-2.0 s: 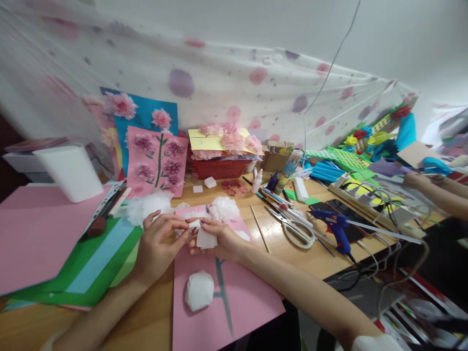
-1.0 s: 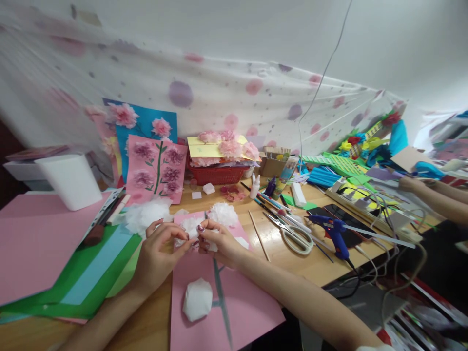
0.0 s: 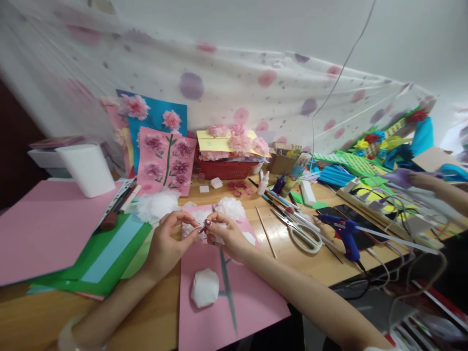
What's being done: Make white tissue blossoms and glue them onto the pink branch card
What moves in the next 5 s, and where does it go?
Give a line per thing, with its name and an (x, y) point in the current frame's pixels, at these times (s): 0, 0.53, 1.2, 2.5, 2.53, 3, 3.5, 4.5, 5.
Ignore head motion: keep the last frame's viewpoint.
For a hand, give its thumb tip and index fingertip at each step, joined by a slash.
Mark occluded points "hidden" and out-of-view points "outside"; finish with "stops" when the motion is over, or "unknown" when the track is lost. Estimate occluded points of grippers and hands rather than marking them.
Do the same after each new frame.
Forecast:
small stack of white tissue squares: (204, 230) (203, 231) (204, 231) (203, 228) (203, 228) (202, 225) (202, 225) (200, 224) (198, 222)
thin white tissue sheet: hidden hidden hidden hidden hidden (191, 218) (158, 203) hidden hidden
left hand: (196, 227)/(191, 223) (197, 228)/(196, 221) (201, 230)/(201, 227) (199, 229)/(195, 226) (198, 228)/(195, 225) (188, 217)/(187, 218) (150, 199)/(148, 202) (193, 222)/(195, 226) (188, 217)/(188, 223)

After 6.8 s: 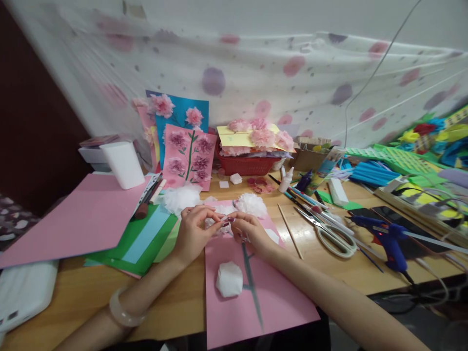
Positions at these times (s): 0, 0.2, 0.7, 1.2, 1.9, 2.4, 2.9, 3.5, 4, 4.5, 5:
small stack of white tissue squares: (227, 220) (227, 221) (225, 221) (227, 218) (228, 222) (227, 221) (229, 220) (224, 221) (221, 217) (242, 226) (239, 231)
left hand: (222, 221)/(218, 223) (223, 221)/(218, 225) (224, 223)/(218, 223) (219, 220)/(218, 224) (225, 225)/(219, 229) (222, 222)/(220, 223) (227, 225)/(220, 230) (214, 208)/(212, 212) (216, 211)/(215, 214) (218, 215)/(220, 207) (231, 234)/(229, 237)
right hand: (229, 222)/(226, 222) (229, 221)/(227, 223) (227, 220)/(228, 223) (231, 218)/(234, 220) (231, 223)/(232, 224) (231, 218)/(232, 224) (232, 222)/(232, 226) (225, 223)/(230, 230) (224, 222)/(223, 224) (238, 201)/(228, 208) (232, 208)/(223, 215)

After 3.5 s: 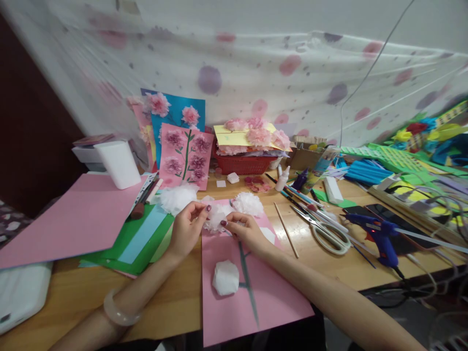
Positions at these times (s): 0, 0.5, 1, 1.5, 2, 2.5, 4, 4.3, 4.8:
small stack of white tissue squares: (220, 220) (217, 216) (238, 225) (235, 230) (234, 229) (232, 230) (223, 224) (223, 220) (224, 219)
left hand: (210, 208)/(208, 212) (212, 210)/(212, 213) (214, 214)/(216, 206) (227, 233)/(225, 236) (223, 225)/(217, 228) (224, 232)/(228, 222) (221, 227)/(229, 217) (218, 220)/(220, 222) (219, 221)/(219, 226)
right hand: (221, 222)/(226, 229) (220, 221)/(219, 223) (234, 200)/(224, 208) (228, 207)/(219, 214) (230, 220)/(221, 213) (237, 233)/(218, 214) (225, 218)/(228, 221) (227, 216)/(229, 222) (226, 220)/(227, 222)

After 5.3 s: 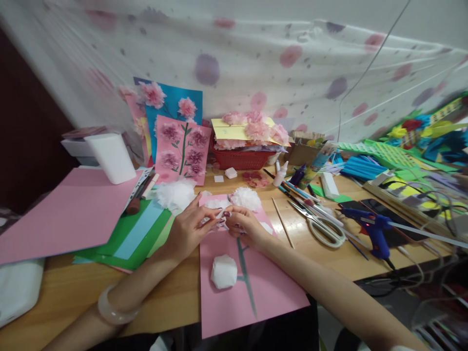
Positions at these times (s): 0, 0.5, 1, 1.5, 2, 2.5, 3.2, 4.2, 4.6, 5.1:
thin white tissue sheet: hidden hidden hidden hidden hidden hidden hidden hidden (208, 204) (179, 194)
left hand: (217, 217)/(217, 221) (218, 218)/(216, 222) (217, 221)/(220, 211) (212, 218)/(225, 210) (211, 218)/(223, 209) (211, 219)/(224, 208) (213, 214)/(222, 209) (217, 214)/(219, 210) (206, 202)/(206, 200) (177, 188)/(172, 190)

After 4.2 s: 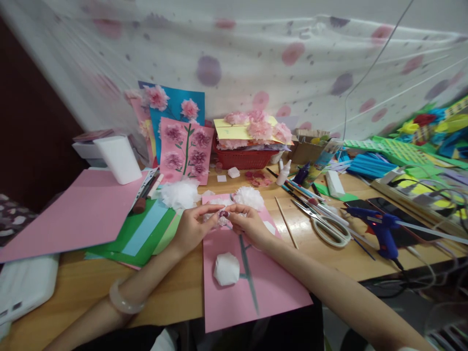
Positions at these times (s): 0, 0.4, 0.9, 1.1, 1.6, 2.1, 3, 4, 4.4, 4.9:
thin white tissue sheet: hidden (211, 203) (183, 194) (184, 190) hidden hidden hidden hidden hidden hidden
left hand: (219, 213)/(222, 208) (209, 201)/(209, 199) (180, 187)/(176, 189) (187, 190)/(180, 179) (216, 212)/(220, 211) (217, 214)/(215, 216) (215, 211)/(217, 212) (188, 190)/(188, 185) (216, 214)/(220, 214) (219, 216)/(214, 219)

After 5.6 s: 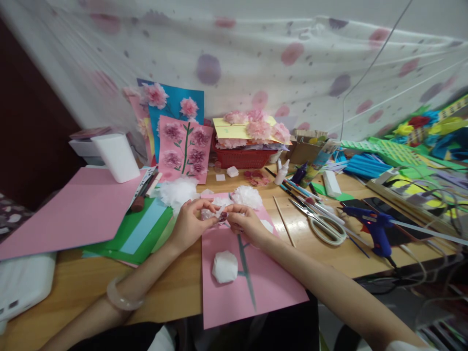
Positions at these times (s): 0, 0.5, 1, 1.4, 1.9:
thin white tissue sheet: hidden hidden hidden (213, 205) (182, 188)
left hand: (219, 215)/(215, 213) (209, 202)/(211, 202) (216, 208)/(217, 208) (212, 204)/(210, 205) (187, 188)/(179, 178)

